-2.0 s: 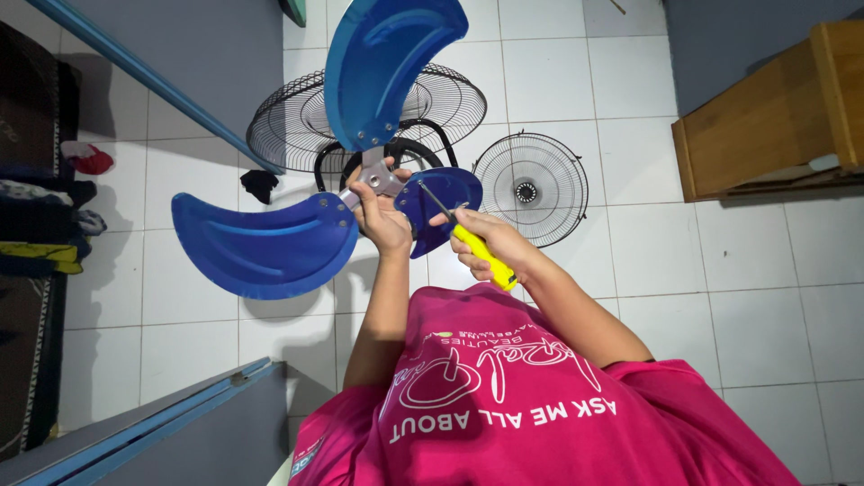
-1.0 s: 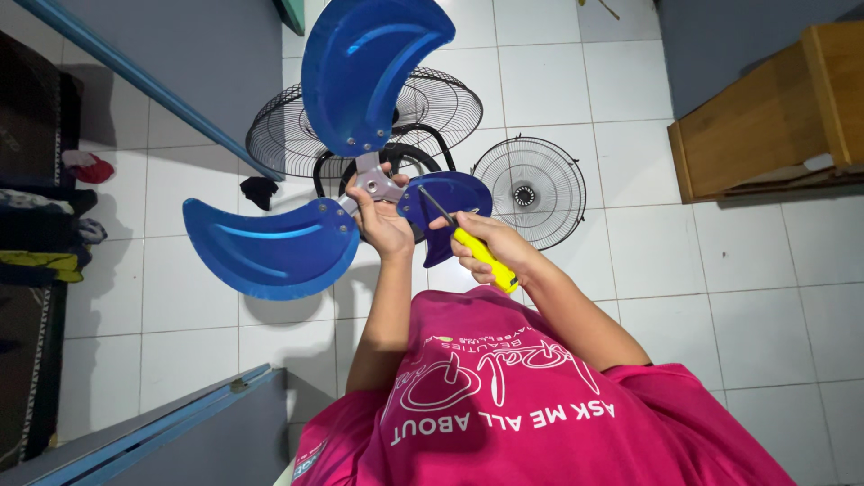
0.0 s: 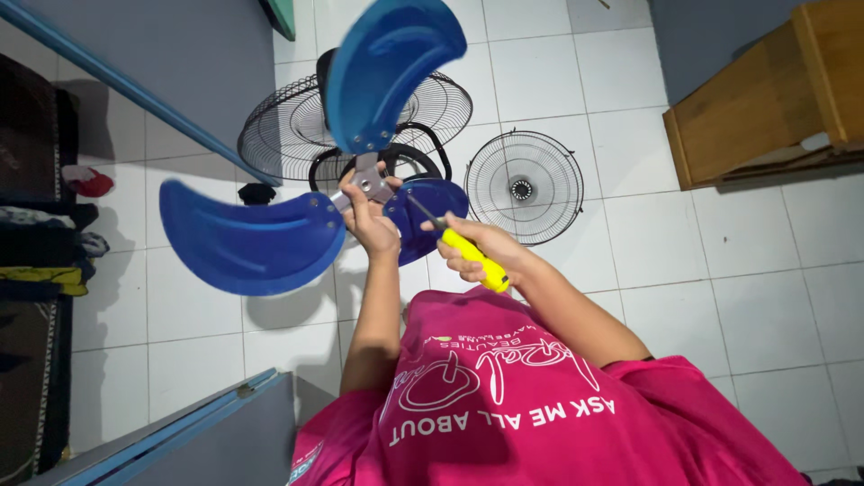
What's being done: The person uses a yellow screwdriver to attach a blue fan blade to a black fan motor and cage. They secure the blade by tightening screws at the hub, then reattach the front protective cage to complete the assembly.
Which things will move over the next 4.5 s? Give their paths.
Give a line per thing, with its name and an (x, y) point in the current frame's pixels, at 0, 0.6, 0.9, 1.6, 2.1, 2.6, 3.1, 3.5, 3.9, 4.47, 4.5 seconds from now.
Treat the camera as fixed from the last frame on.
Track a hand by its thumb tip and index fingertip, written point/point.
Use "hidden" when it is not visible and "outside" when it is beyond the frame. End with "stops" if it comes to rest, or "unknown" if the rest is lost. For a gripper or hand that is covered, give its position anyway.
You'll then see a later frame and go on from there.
blue three-blade fan propeller: (369, 185) (362, 190) (365, 194) (375, 196) (374, 199) (376, 199) (375, 202) (378, 205) stops
yellow-handled screwdriver: (458, 243) (461, 197) (450, 199) (453, 208) (451, 217) (445, 220) (448, 227) (450, 223) (449, 226) (477, 218) (481, 215)
left hand: (346, 186)/(362, 166) (369, 178)/(361, 175) (373, 182)/(367, 179) (379, 192)/(377, 191) (377, 197)/(375, 195) (379, 198)/(378, 193) (377, 202)/(376, 199) (379, 203)/(379, 200) (382, 206)/(378, 201) (390, 208)/(373, 200) (392, 209)/(370, 199)
right hand: (451, 214)/(426, 229) (457, 212)/(449, 181) (450, 211)/(440, 184) (445, 221)/(439, 192) (442, 227)/(435, 202) (437, 230)/(433, 204) (441, 230)/(427, 213) (440, 230)/(430, 208) (442, 231)/(430, 212) (450, 228)/(449, 212) (452, 224)/(454, 206)

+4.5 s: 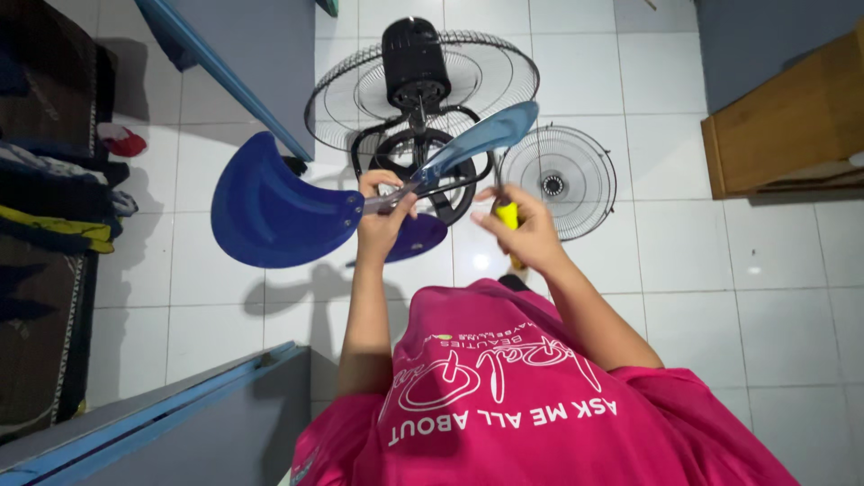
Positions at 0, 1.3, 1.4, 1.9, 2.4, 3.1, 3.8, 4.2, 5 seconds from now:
blue three-blade fan propeller: (401, 196) (408, 206) (406, 199) (395, 201) (379, 203) (378, 208) (374, 205) (370, 202) (395, 208)
yellow-handled screwdriver: (505, 211) (460, 222) (465, 228) (523, 227) (500, 222) (451, 210) (449, 207) (438, 204) (468, 182)
left hand: (414, 196)/(393, 184) (417, 205)/(408, 191) (422, 204)/(406, 192) (403, 205)/(393, 191) (381, 207)/(374, 194) (366, 221)/(368, 208) (372, 220)/(357, 214) (380, 207)/(377, 196) (398, 212)/(397, 202)
right hand: (475, 217)/(478, 199) (434, 218)/(442, 196) (441, 223)/(445, 204) (491, 211)/(505, 200) (472, 214)/(484, 195) (436, 209)/(441, 202) (443, 207)/(442, 198) (436, 203)/(438, 199) (451, 186)/(460, 183)

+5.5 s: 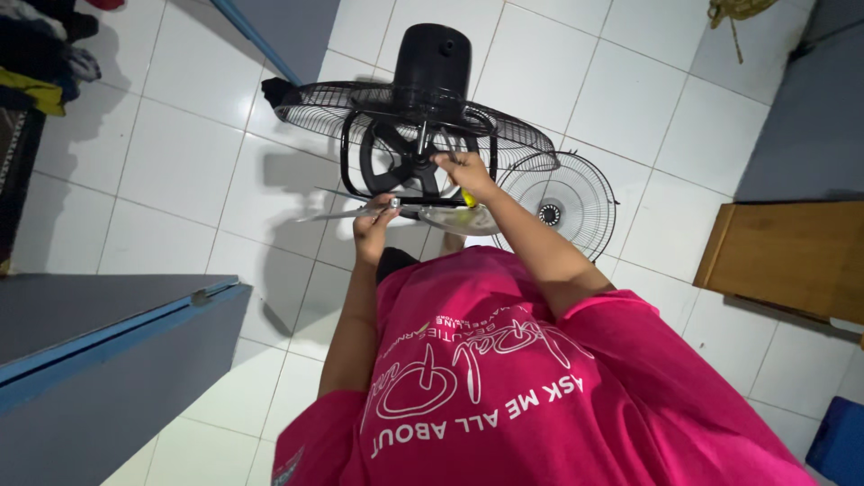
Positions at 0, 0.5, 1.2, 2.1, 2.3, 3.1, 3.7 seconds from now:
blue three-blade fan propeller: (396, 207) (391, 208) (392, 206) (393, 207) (393, 207) (387, 208) (382, 225)
yellow-handled screwdriver: (464, 188) (455, 182) (462, 187) (476, 179) (488, 186) (467, 193) (455, 183)
left hand: (394, 209)/(391, 197) (389, 213)/(389, 203) (390, 211)/(389, 199) (389, 212)/(389, 201) (390, 212)/(389, 200) (385, 213)/(386, 201) (384, 233)/(384, 224)
right hand: (438, 160)/(433, 161) (446, 154)/(435, 156) (448, 160)/(446, 163) (445, 168)/(463, 149) (436, 173)/(455, 138) (459, 154)/(452, 157) (459, 158)/(450, 156)

